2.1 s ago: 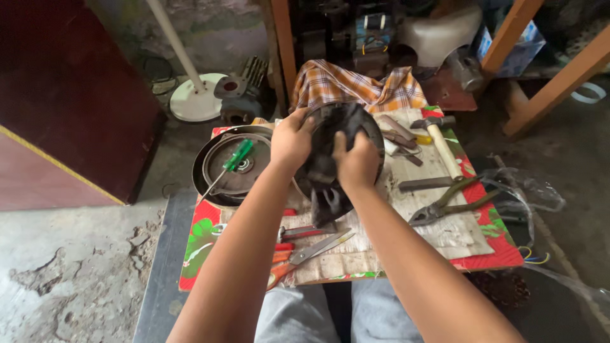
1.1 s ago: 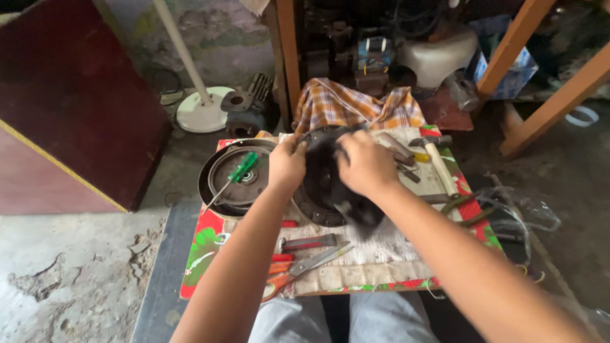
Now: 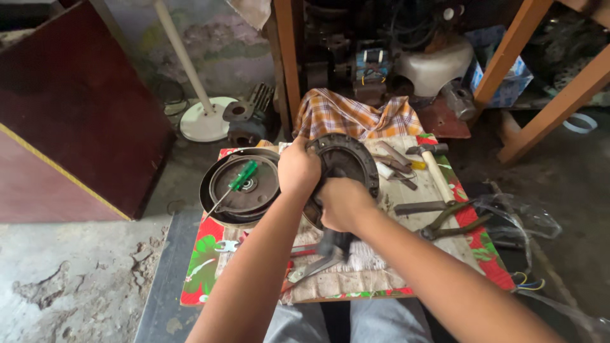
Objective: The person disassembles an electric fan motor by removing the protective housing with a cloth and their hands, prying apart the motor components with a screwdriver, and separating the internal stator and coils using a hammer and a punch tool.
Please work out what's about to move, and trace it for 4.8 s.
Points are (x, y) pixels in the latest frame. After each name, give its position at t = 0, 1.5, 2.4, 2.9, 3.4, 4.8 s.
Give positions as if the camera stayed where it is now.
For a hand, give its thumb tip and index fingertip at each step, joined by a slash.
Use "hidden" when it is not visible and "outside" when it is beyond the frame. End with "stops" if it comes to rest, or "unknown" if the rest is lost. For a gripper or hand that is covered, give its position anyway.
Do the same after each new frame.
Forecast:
round metal motor cover plate: (335, 179) (325, 188) (327, 189) (329, 185) (341, 186) (343, 203)
dark cleaning cloth: (334, 221) (333, 220) (315, 193) (389, 203) (408, 177) (416, 119)
left hand: (311, 149)/(308, 143) (294, 162)/(292, 156) (294, 162)/(295, 157) (303, 153)/(301, 148) (367, 201)/(380, 189) (353, 238)/(321, 176)
right hand: (331, 205)/(332, 201) (337, 218)/(338, 210) (318, 193)/(316, 187) (395, 180)/(400, 171) (423, 168)/(429, 164) (430, 73)/(436, 63)

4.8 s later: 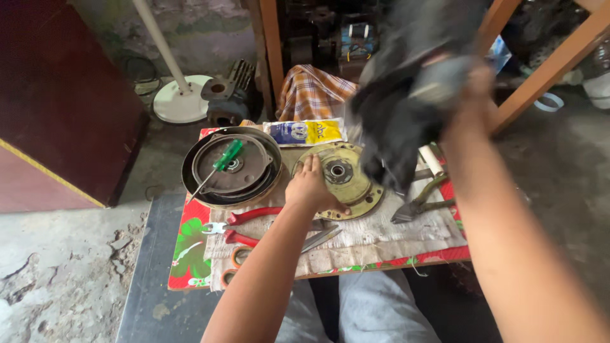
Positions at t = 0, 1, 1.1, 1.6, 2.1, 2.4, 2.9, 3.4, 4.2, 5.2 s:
dark cleaning cloth: (410, 95) (357, 199) (374, 198) (369, 200) (370, 201) (369, 198) (371, 201) (354, 200) (340, 178) (341, 192)
left hand: (343, 216)/(311, 155) (335, 207)/(309, 166) (340, 216)/(308, 161) (342, 218)/(308, 157) (342, 216)/(309, 156) (342, 214)/(310, 158) (340, 215)/(312, 158) (325, 195)/(309, 155) (326, 204)/(305, 154) (328, 205)/(309, 165)
right hand: (426, 46)/(432, 36) (354, 182)/(355, 171) (374, 176)/(372, 169) (377, 173)/(376, 166) (377, 175)/(376, 168) (375, 177)/(375, 168) (370, 179)/(374, 167) (339, 176)/(344, 157) (330, 156)/(328, 141) (334, 192)/(331, 182)

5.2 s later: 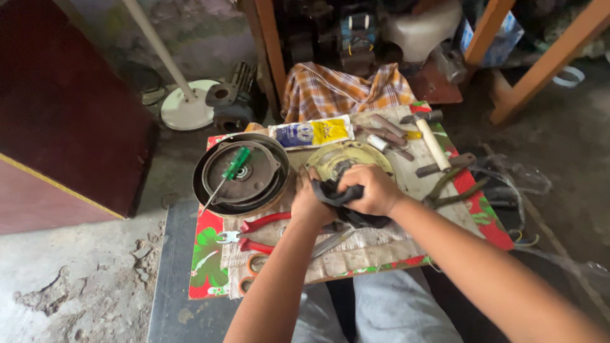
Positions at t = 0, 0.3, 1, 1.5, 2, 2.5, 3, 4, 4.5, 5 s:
dark cleaning cloth: (353, 200) (353, 182) (398, 202) (420, 180) (416, 179) (417, 181) (416, 182) (418, 185) (409, 179) (384, 179)
green-handled screwdriver: (228, 175) (228, 175) (228, 175) (228, 175) (228, 175) (245, 164) (259, 155) (307, 171) (303, 172) (309, 167)
left hand: (340, 211)/(319, 172) (348, 217)/(308, 166) (356, 220)/(307, 168) (359, 217)/(308, 163) (357, 219)/(338, 161) (254, 173)/(241, 155) (260, 160)/(253, 152) (341, 189)/(342, 169) (344, 215)/(336, 185) (342, 217)/(334, 187)
right hand: (346, 201)/(342, 191) (338, 159)/(346, 147) (381, 178)/(383, 169) (421, 165)/(427, 149) (422, 164)/(427, 149) (423, 165)/(429, 149) (424, 164)/(429, 150) (426, 166)/(430, 151) (400, 157)/(402, 142) (372, 159)/(377, 143)

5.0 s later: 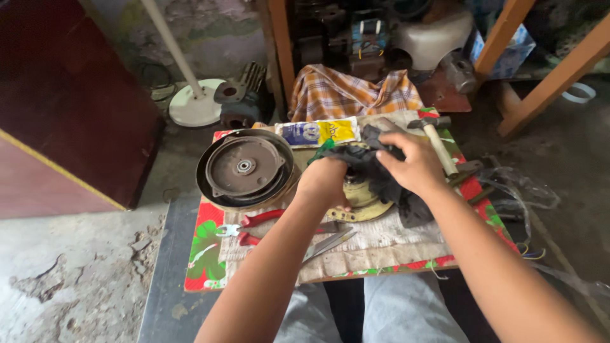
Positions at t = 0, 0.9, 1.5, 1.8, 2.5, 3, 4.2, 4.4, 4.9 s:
round metal motor cover plate: (351, 184) (351, 184) (351, 184) (351, 184) (351, 184) (351, 184) (357, 127) (356, 121) (353, 114)
dark cleaning cloth: (389, 174) (370, 163) (414, 166) (414, 164) (417, 165) (418, 166) (428, 166) (426, 165) (428, 131)
left hand: (345, 211)/(339, 181) (343, 204)/(341, 162) (345, 210)/(337, 160) (350, 211)/(327, 158) (348, 210)/(353, 161) (349, 209)/(344, 157) (352, 134)/(361, 119) (352, 111)/(354, 108) (349, 105)/(348, 99)
right hand: (378, 154)/(384, 138) (352, 185)/(352, 156) (411, 153)/(424, 134) (413, 161)/(426, 141) (415, 163)/(427, 143) (417, 163)/(429, 143) (418, 162)/(431, 143) (417, 164)/(428, 144) (419, 108)/(430, 91)

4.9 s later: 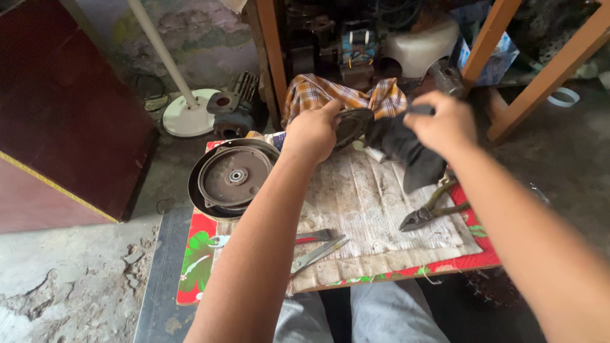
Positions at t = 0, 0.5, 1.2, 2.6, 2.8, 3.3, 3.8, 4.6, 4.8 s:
dark cleaning cloth: (410, 148) (397, 150) (398, 144) stops
copper-wound stator with shaft and wires: (494, 284) (494, 284) (494, 284) (421, 182) (345, 183) (339, 183) (341, 184) (339, 180) (342, 176)
right hand: (407, 122)/(417, 105) (396, 130)/(403, 105) (397, 186)/(389, 156) (432, 148)/(437, 142) (348, 159)/(354, 153) (332, 172)/(354, 135) (363, 186)/(366, 192) (340, 145)/(331, 154) (353, 142)/(350, 136)

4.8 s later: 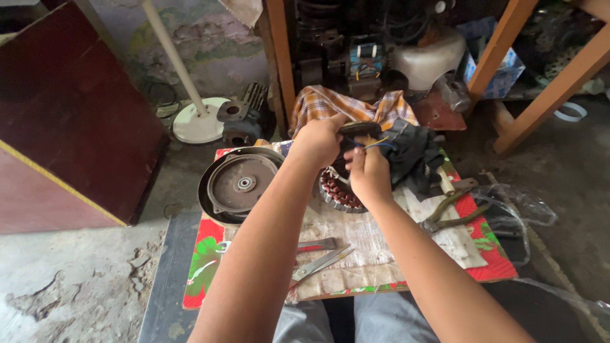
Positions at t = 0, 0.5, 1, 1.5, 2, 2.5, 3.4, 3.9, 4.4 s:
right hand: (359, 150)/(357, 145) (357, 153)/(356, 153) (355, 148)/(355, 149) (349, 173)/(360, 158) (356, 185)/(366, 183) (332, 304)/(332, 290) (385, 160)/(380, 158) (327, 167)/(324, 162) (341, 150)/(345, 161)

